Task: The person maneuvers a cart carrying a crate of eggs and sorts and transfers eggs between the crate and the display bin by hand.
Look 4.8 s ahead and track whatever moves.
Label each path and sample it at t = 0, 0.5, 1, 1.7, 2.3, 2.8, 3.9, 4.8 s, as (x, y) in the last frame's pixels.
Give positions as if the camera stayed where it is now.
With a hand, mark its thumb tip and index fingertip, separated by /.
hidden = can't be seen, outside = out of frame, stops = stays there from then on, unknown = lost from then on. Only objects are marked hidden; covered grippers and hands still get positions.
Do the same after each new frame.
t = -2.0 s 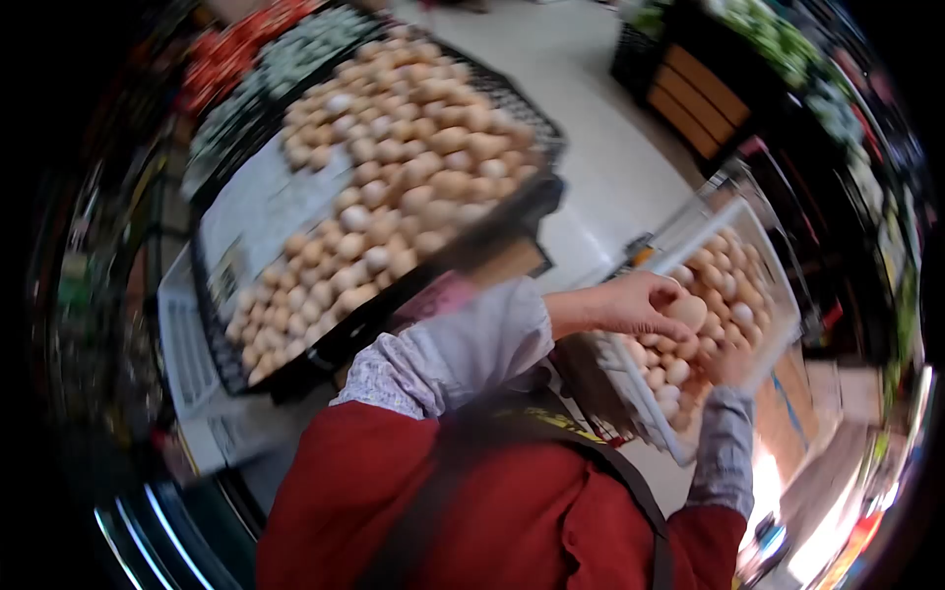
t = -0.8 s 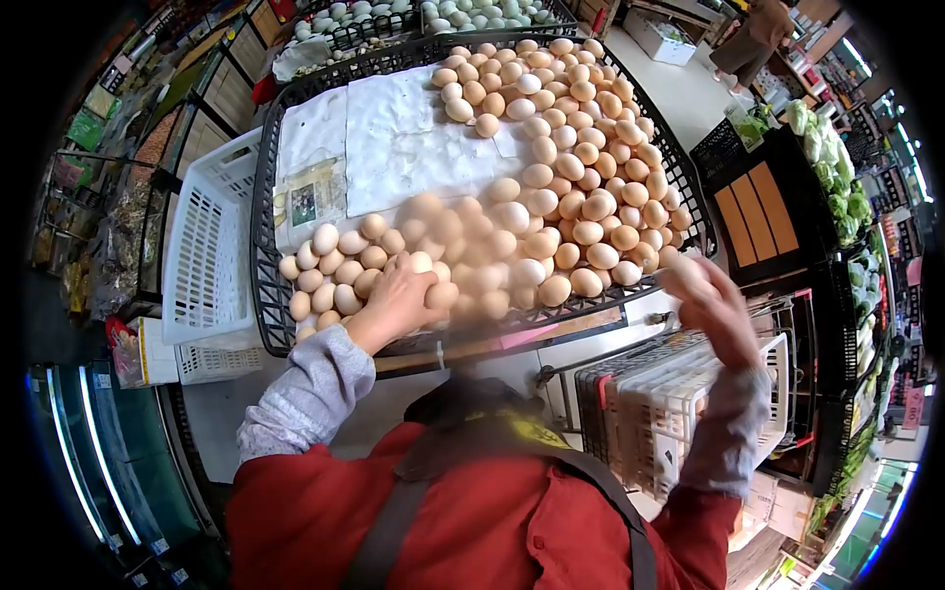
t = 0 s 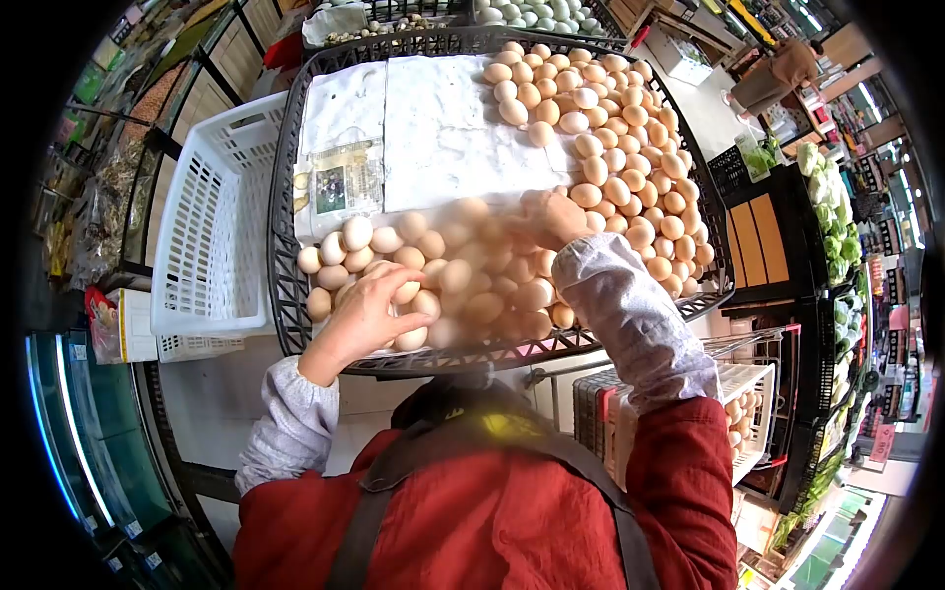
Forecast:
handful of brown eggs: (413, 296) (408, 294) (467, 282) hidden hidden hidden hidden hidden
left hand: (426, 320)/(418, 277) (424, 311)/(417, 278) (490, 273)/(486, 243) (723, 391)/(732, 380) (745, 416)/(744, 413) (740, 413)/(738, 409) (744, 419)/(744, 415) (744, 413)/(745, 408)
right hand: (509, 225)/(525, 211) (519, 238)/(524, 228) (512, 238)/(513, 219) (746, 431)/(755, 429) (737, 431)/(753, 426) (735, 430)/(751, 423) (734, 426)/(747, 420) (749, 420)/(751, 420)

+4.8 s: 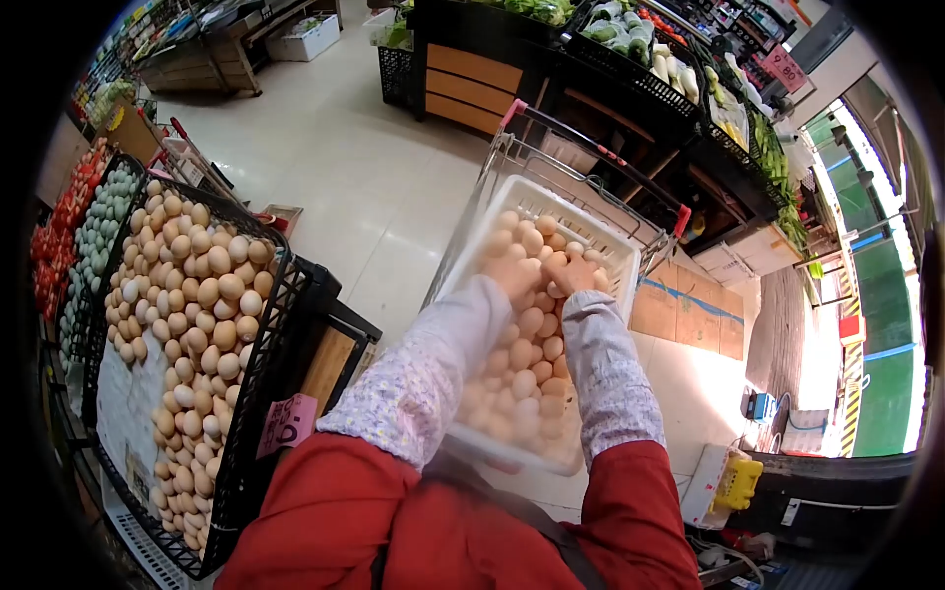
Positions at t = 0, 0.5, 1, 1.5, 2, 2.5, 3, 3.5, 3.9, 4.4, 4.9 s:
handful of brown eggs: (524, 265) (411, 335) (162, 502) (191, 515) (191, 518) (190, 522) (189, 519) hidden hidden hidden hidden
handful of brown and pale eggs: (563, 267) (567, 273) (556, 238) (161, 439) (177, 482) (187, 498) (196, 503) (196, 484) hidden hidden hidden
left hand: (526, 268)/(530, 256) (423, 349)/(417, 337) (163, 498)/(169, 496) (201, 523)/(189, 514) (206, 525)/(192, 518) (208, 536)/(190, 518) (206, 531)/(192, 517) (182, 515)/(167, 502) (212, 448)/(203, 437) (445, 333)/(437, 318) (481, 306)/(474, 298)
right hand: (547, 262)/(565, 249) (551, 256)/(565, 249) (567, 205)/(555, 211) (149, 442)/(157, 419) (179, 495)/(181, 479) (198, 506)/(187, 495) (208, 511)/(207, 505) (213, 513)/(211, 504) (395, 314)/(400, 299) (513, 265)/(524, 239) (512, 271)/(518, 244)

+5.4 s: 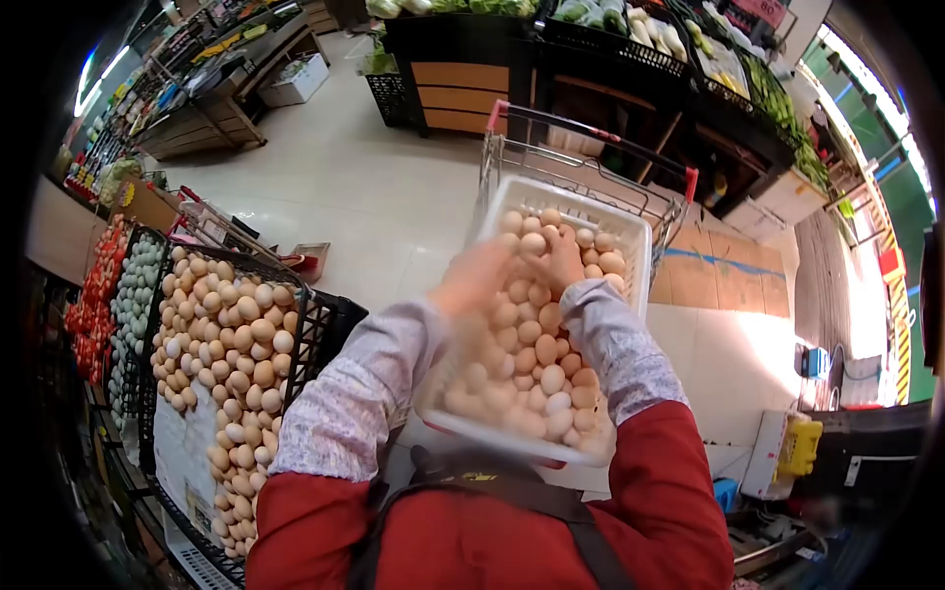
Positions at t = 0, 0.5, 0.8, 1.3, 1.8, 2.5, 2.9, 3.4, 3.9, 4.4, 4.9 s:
handful of pale eggs: (552, 248) (610, 245) (615, 269) (607, 271) (616, 274) (194, 474) (224, 486) (211, 503) hidden hidden hidden
handful of brown eggs: hidden (519, 228) (531, 248) (535, 278) (517, 284) (225, 535) (231, 536) (230, 537) (211, 503) hidden hidden
left hand: (511, 273)/(508, 268) (529, 250)/(530, 237) (539, 267)/(539, 257) (541, 293)/(539, 292) (522, 309)/(515, 294) (224, 531)/(229, 531) (236, 537)/(230, 534) (238, 540)/(228, 537) (215, 503)/(206, 496) (451, 366)/(450, 345) (565, 321)/(563, 308)
right hand: (528, 253)/(538, 230) (612, 224)/(601, 233) (625, 244)/(606, 244) (621, 247)/(601, 250) (627, 254)/(609, 255) (200, 488)/(196, 469) (234, 495)/(226, 490) (227, 516)/(224, 505) (255, 444)/(242, 420) (593, 305)/(600, 273) (601, 314)/(604, 278)

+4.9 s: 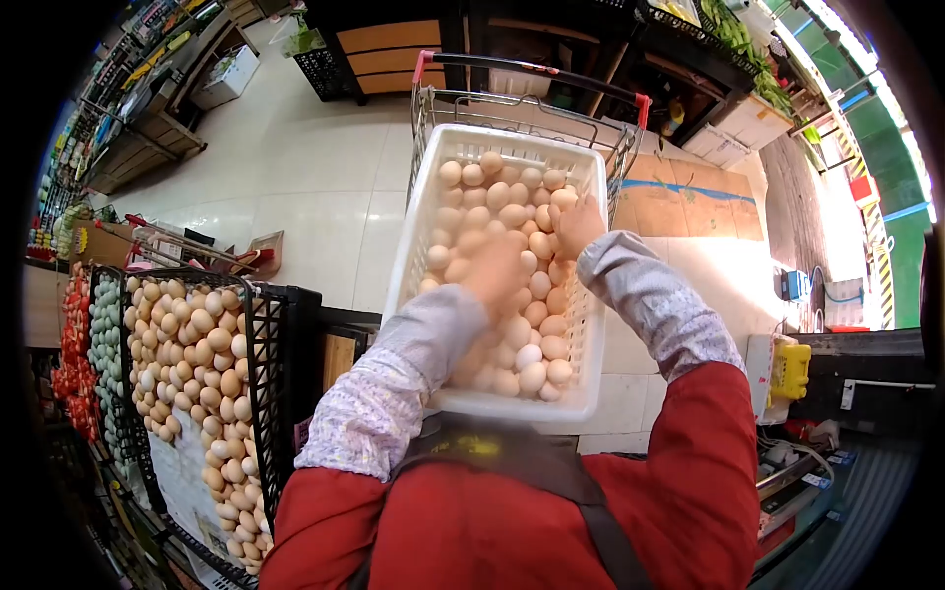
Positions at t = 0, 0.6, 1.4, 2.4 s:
handful of brown eggs: (564, 202) (559, 202) (544, 218) (542, 234)
left hand: (520, 269)/(516, 256) (524, 266)/(521, 240) (522, 263)/(513, 222) (532, 250)/(518, 234)
right hand: (559, 256)/(557, 217) (535, 231)/(539, 218) (541, 252)/(539, 231) (531, 253)/(547, 219)

